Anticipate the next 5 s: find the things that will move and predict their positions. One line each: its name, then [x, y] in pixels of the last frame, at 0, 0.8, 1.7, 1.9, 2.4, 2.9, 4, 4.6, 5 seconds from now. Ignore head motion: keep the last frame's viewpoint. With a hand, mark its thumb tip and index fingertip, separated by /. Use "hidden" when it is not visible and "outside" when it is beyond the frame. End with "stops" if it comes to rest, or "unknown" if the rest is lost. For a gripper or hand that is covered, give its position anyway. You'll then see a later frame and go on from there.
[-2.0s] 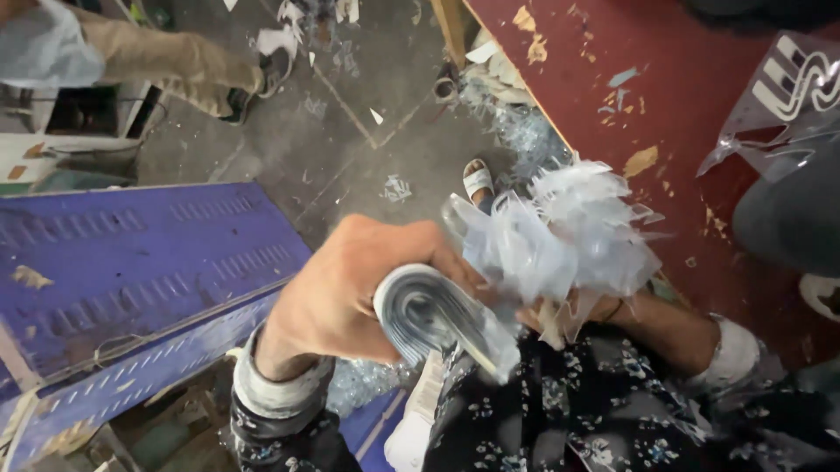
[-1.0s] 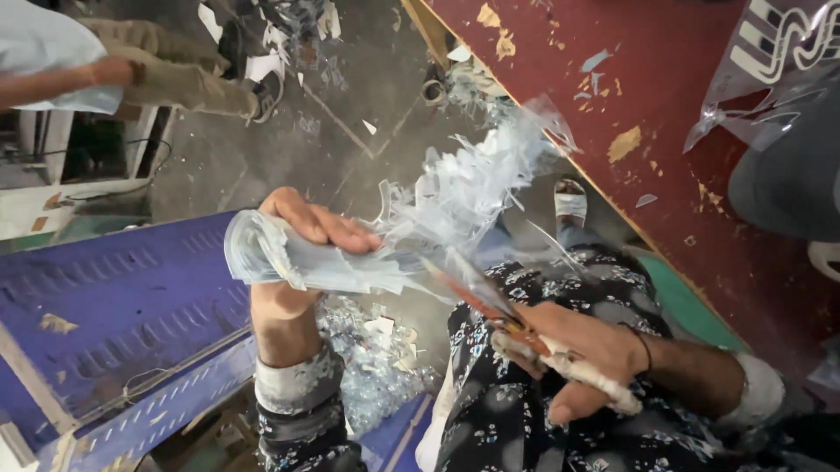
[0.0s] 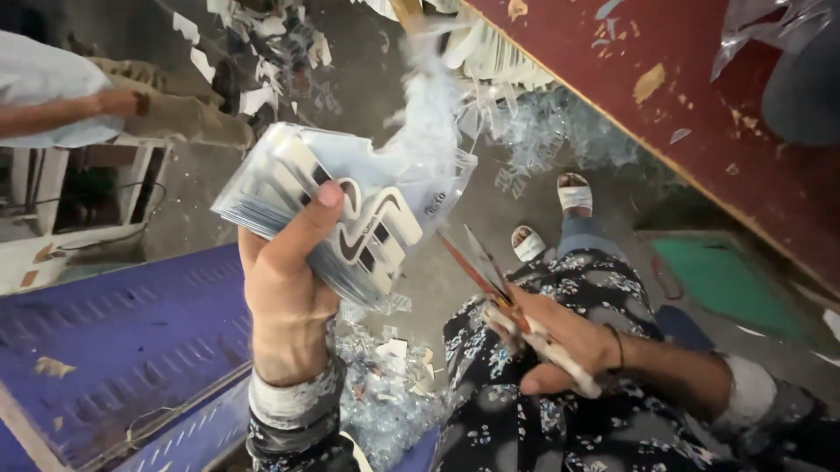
stack of clear logo transfer sheets: [341, 210] [344, 366] [351, 205] [350, 217] [355, 218] [360, 211] [422, 359] [460, 343] [474, 331]
scissors with cloth-wrapped handles: [509, 308] [528, 334] [525, 266] [523, 276] [522, 258] [512, 279] [492, 303] [548, 268] [530, 265]
clump of clear plastic trimmings: [433, 92] [505, 225] [536, 166] [512, 175] [524, 147] [531, 187] [439, 206] [516, 171] [543, 189]
left hand: [333, 194]/[311, 155] [336, 380]/[371, 318] [380, 161]/[319, 121] [397, 169]/[368, 141] [390, 170]/[335, 140] [404, 182]/[351, 148] [425, 413]/[415, 431] [496, 324]/[523, 343] [529, 306]/[560, 315]
right hand: [528, 389]/[486, 295] [547, 409]/[488, 330] [594, 344]/[521, 278] [584, 342]/[490, 295] [513, 290]/[509, 250] [511, 315]/[509, 279] [494, 323]/[509, 301] [517, 295]/[506, 266] [531, 281]/[516, 250]

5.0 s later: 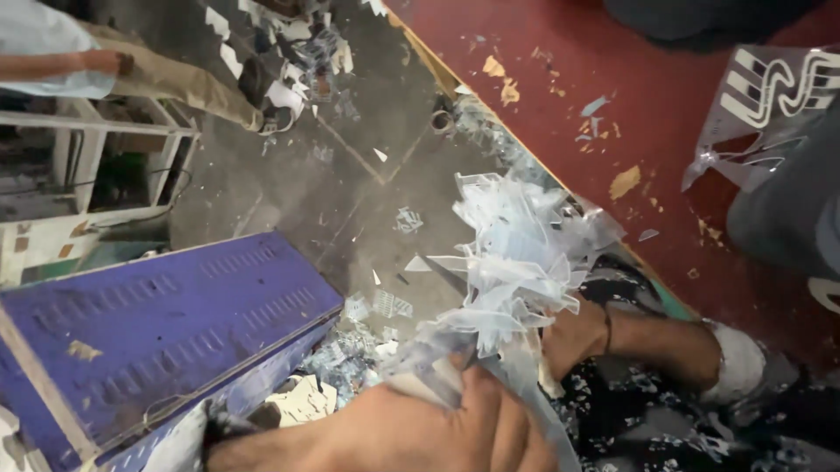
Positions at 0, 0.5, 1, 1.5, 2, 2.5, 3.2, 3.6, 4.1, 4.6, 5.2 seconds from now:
stack of clear logo transfer sheets: [440, 374] [472, 332] [506, 88] [500, 79] [500, 79] [506, 82] [486, 96] [491, 97] [481, 103] [483, 72] [483, 72]
scissors with cloth-wrapped handles: [505, 315] [537, 323] [547, 172] [534, 225] [540, 187] [556, 186] [526, 195] [541, 209] [544, 213] [536, 217] [527, 221]
clump of clear plastic trimmings: [525, 249] [527, 236] [639, 133] [609, 139] stops
left hand: [480, 373]/[496, 394] [545, 384]/[535, 359] [500, 52]/[463, 38] [580, 120]/[611, 78] [705, 113]/outside [531, 122]/[556, 66] [489, 125]/[507, 96] [494, 135]/[513, 111] [492, 149]/[508, 124] [556, 173]/[588, 133] [652, 136]/[734, 106]
right hand: [504, 331]/[495, 298] [520, 349]/[514, 306] [526, 209]/[543, 204] [526, 205]/[540, 199] [508, 209]/[524, 209] [521, 224]/[532, 223] [498, 222]/[515, 228] [522, 244]/[535, 232] [516, 249]/[538, 231] [523, 268]/[540, 252] [512, 247]/[525, 231]

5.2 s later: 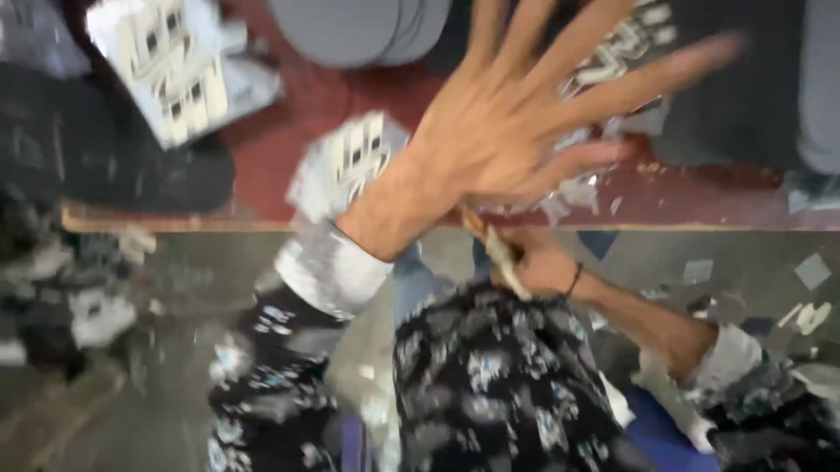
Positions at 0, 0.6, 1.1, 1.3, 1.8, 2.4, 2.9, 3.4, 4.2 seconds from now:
stack of clear logo transfer sheets: [348, 164] [348, 164] [363, 151] [376, 125] [380, 93] [175, 449] outside outside [306, 451]
scissors with cloth-wrapped handles: [483, 233] [490, 226] [500, 190] [531, 158] [525, 112] [540, 285] outside [512, 421] [621, 216]
clump of clear plastic trimmings: [571, 190] [571, 190] [571, 190] [571, 190] [571, 190] [571, 190] [571, 190] [571, 190] [549, 173]
left hand: [604, 152]/[659, 76] [504, 133]/[542, 62] [373, 197]/[342, 197] [372, 157]/[334, 159] [359, 120]/[347, 105] outside/[125, 464] outside outside [310, 468]/[290, 458]
right hand: [493, 267]/[488, 242] [490, 257]/[498, 244] [510, 234]/[514, 212] [537, 185]/[532, 159] [533, 143]/[528, 116] [559, 329]/[522, 310] outside/[519, 451] [534, 455]/[525, 436] [597, 262]/[626, 231]

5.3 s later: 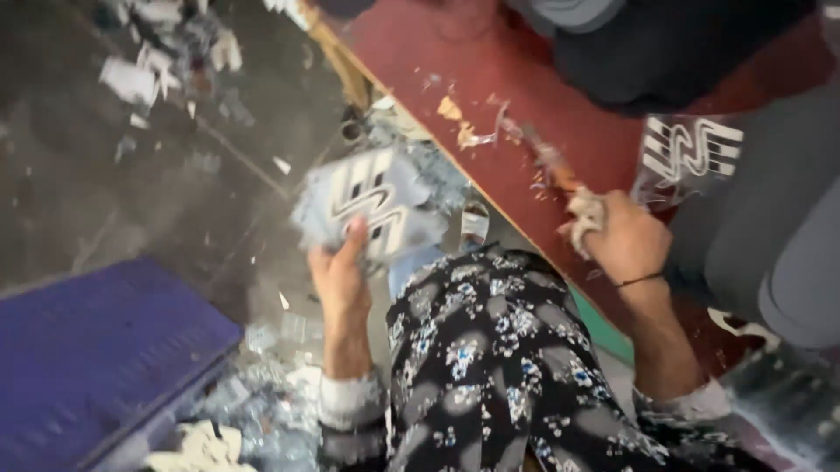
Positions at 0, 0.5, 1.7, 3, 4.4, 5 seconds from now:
stack of clear logo transfer sheets: [367, 207] [472, 145] outside outside stops
scissors with cloth-wrapped handles: [567, 184] [596, 216] stops
stack of black and grey insoles: [669, 52] [669, 52] [669, 52] [678, 49] [530, 50] [494, 158]
left hand: [357, 217]/[344, 197] [454, 158]/[456, 134] outside [425, 223]/[430, 209] [437, 50]/[493, 26] [419, 140]/[444, 64]
right hand: [579, 221]/[604, 210] [475, 171]/[512, 121] [542, 199]/[573, 188] [682, 69]/[666, 83] [469, 200]/[562, 177] [479, 249]/[516, 204]

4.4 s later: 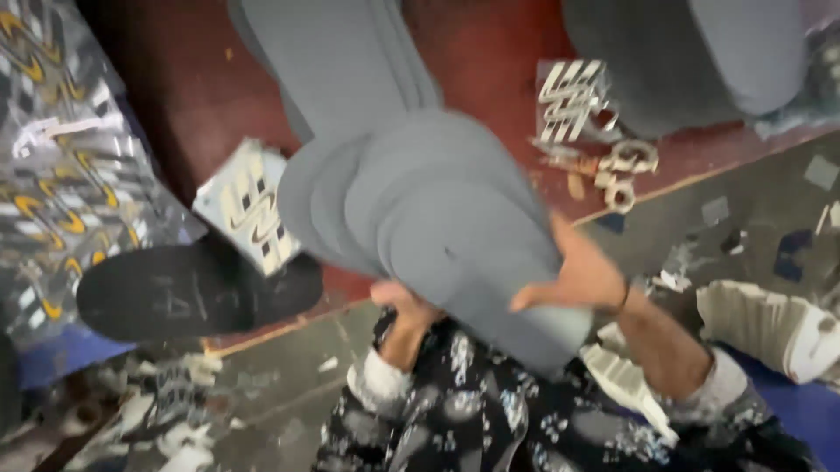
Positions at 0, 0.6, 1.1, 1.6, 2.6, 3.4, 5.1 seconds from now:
stack of black and grey insoles: [440, 229] [488, 253] [501, 192] [526, 259] [492, 403] outside outside
left hand: [388, 295]/[365, 210] [419, 292]/[362, 246] [442, 246]/[430, 209] [487, 289]/[466, 269] [495, 399]/[465, 392] outside unknown
right hand: [519, 300]/[533, 202] [544, 282]/[522, 235] [575, 198]/[561, 170] [605, 184]/[581, 158] [506, 268]/[481, 251] [191, 407]/[156, 386] unknown

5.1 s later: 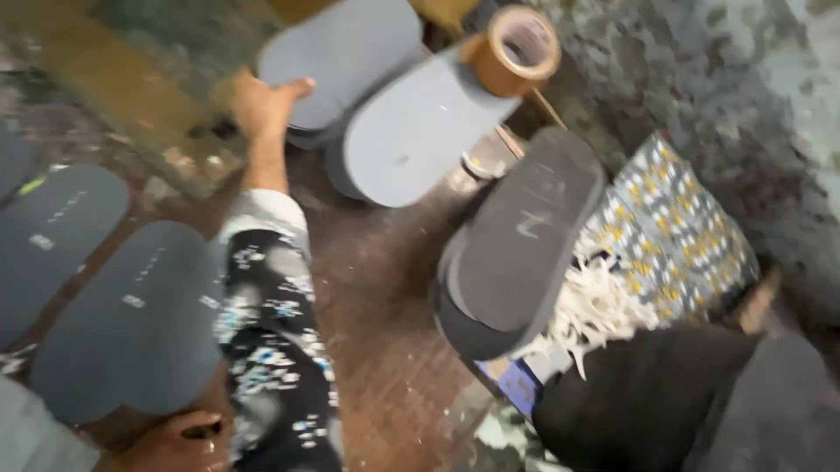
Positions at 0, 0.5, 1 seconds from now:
left hand: [307, 84]/[244, 74] [333, 346]/[314, 304] unknown

